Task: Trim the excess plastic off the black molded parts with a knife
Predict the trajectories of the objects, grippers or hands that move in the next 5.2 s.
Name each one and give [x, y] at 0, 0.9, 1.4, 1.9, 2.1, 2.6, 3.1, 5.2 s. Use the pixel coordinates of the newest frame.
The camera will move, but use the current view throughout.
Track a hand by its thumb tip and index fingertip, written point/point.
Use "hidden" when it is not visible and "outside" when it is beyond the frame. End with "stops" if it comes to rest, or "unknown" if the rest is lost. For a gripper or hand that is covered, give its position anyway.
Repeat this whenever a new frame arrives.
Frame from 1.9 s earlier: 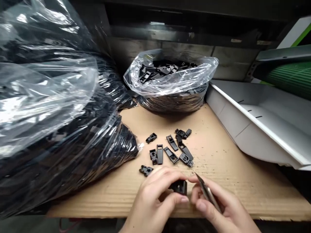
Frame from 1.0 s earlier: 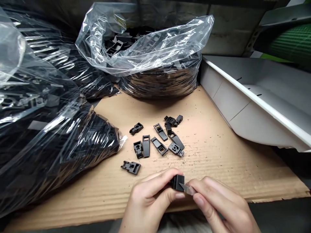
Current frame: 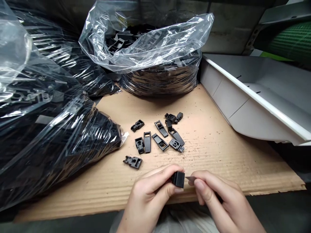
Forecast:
metal utility knife: [191, 180] [199, 172] [191, 175] [189, 183] [190, 191] [197, 182] [195, 189] hidden
black molded buckle part: [178, 179] [179, 177] [179, 174] [178, 178] [179, 184] [185, 184] [184, 189] hidden
black molded buckle part: [133, 162] [133, 162] [133, 162] [133, 162] [133, 162] [133, 162] [133, 162] [173, 175]
left hand: [178, 184]/[188, 173] [187, 194]/[190, 183] [179, 178]/[187, 173] [178, 181]/[188, 178] [178, 183]/[189, 182] [172, 188]/[187, 176] [175, 187]/[190, 179] [172, 186]/[181, 170]
right hand: [198, 183]/[194, 195] [202, 178]/[194, 176] [200, 191]/[190, 182] [193, 187]/[195, 204] [191, 196]/[194, 220] [201, 189]/[203, 208] [196, 200]/[200, 224] unknown

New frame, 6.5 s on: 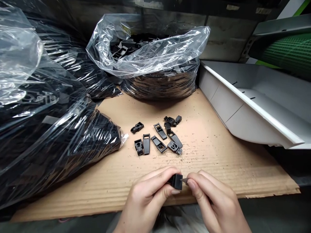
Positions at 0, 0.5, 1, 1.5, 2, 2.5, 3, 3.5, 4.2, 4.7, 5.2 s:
metal utility knife: [186, 181] [207, 173] [187, 178] [187, 185] [195, 201] [191, 184] [191, 189] [213, 199] [215, 195] [210, 192] [186, 178]
black molded buckle part: [176, 181] [178, 183] [171, 176] [174, 183] [176, 188] [180, 186] [181, 191] [180, 182] [179, 183] [180, 182] [177, 174]
left hand: [173, 186]/[183, 176] [180, 190]/[183, 172] [173, 181]/[178, 174] [175, 185]/[184, 178] [170, 189]/[184, 185] [167, 188]/[180, 177] [172, 189]/[185, 182] [179, 189]/[186, 177] [175, 187]/[185, 175] [174, 186]/[185, 176] [178, 182]/[178, 162]
right hand: [193, 186]/[185, 191] [203, 179]/[197, 169] [196, 188]/[189, 182] [193, 190]/[187, 197] [194, 204]/[199, 227] [196, 189]/[193, 202] [191, 193]/[198, 218] [195, 197]/[191, 188] [201, 193]/[193, 189] [202, 190]/[195, 190] [194, 191]/[187, 177]

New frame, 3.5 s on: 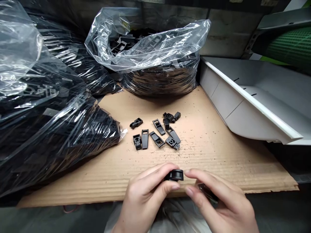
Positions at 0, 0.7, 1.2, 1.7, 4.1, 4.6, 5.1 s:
metal utility knife: [206, 191] [209, 188] [205, 185] [182, 172] hidden hidden hidden
black molded buckle part: [175, 175] [174, 175] [175, 175] [173, 168] hidden hidden hidden
black molded buckle part: [137, 142] [137, 142] [137, 142] [137, 142] hidden [144, 147] [175, 175]
flat black slotted lever part: [145, 139] [145, 139] [145, 139] [145, 139] hidden [156, 151] [162, 152]
left hand: [174, 182]/[181, 171] [170, 180]/[180, 169] [170, 180]/[180, 170] [174, 175]/[175, 157] unknown
right hand: [189, 190]/[185, 180] [195, 186]/[187, 182] [197, 183]/[189, 183] [189, 185]/[183, 171] unknown

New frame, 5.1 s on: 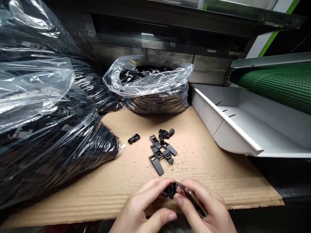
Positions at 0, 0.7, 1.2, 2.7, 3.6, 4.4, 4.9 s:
metal utility knife: hidden [176, 197] [177, 193] [175, 188] [183, 191] [173, 223] [183, 194]
black molded buckle part: [170, 190] [167, 191] [166, 193] [163, 188] [166, 192] [169, 196] [169, 201]
left hand: [171, 208]/[179, 189] [166, 197]/[174, 188] [164, 195]/[175, 184] [163, 193]/[169, 183] [157, 195]/[168, 179] [158, 199]/[170, 188] [160, 202]/[172, 192]

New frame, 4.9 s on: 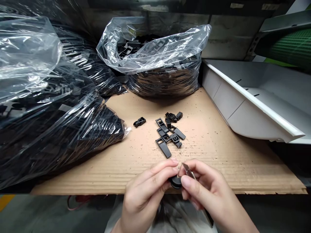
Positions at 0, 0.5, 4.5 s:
metal utility knife: [191, 178] [187, 188] [177, 185]
black molded buckle part: [139, 122] [139, 122] [164, 179]
left hand: [166, 183]/[180, 176] [163, 183]/[175, 174] [166, 184]/[175, 172]
right hand: [181, 174]/[180, 179] [191, 196]/[181, 181] [183, 192]/[174, 183]

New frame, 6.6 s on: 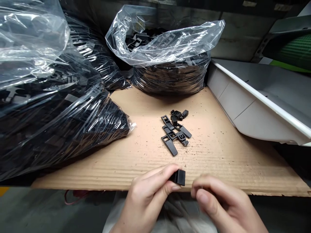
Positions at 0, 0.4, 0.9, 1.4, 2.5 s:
metal utility knife: hidden [197, 176] [187, 172] [185, 180] [191, 184]
black molded buckle part: [179, 177] [173, 174] [174, 171] [176, 177] [182, 186]
left hand: [175, 182]/[187, 170] [175, 179]/[180, 170] [175, 177]/[181, 167] [174, 180]/[186, 173] [174, 186]/[185, 176]

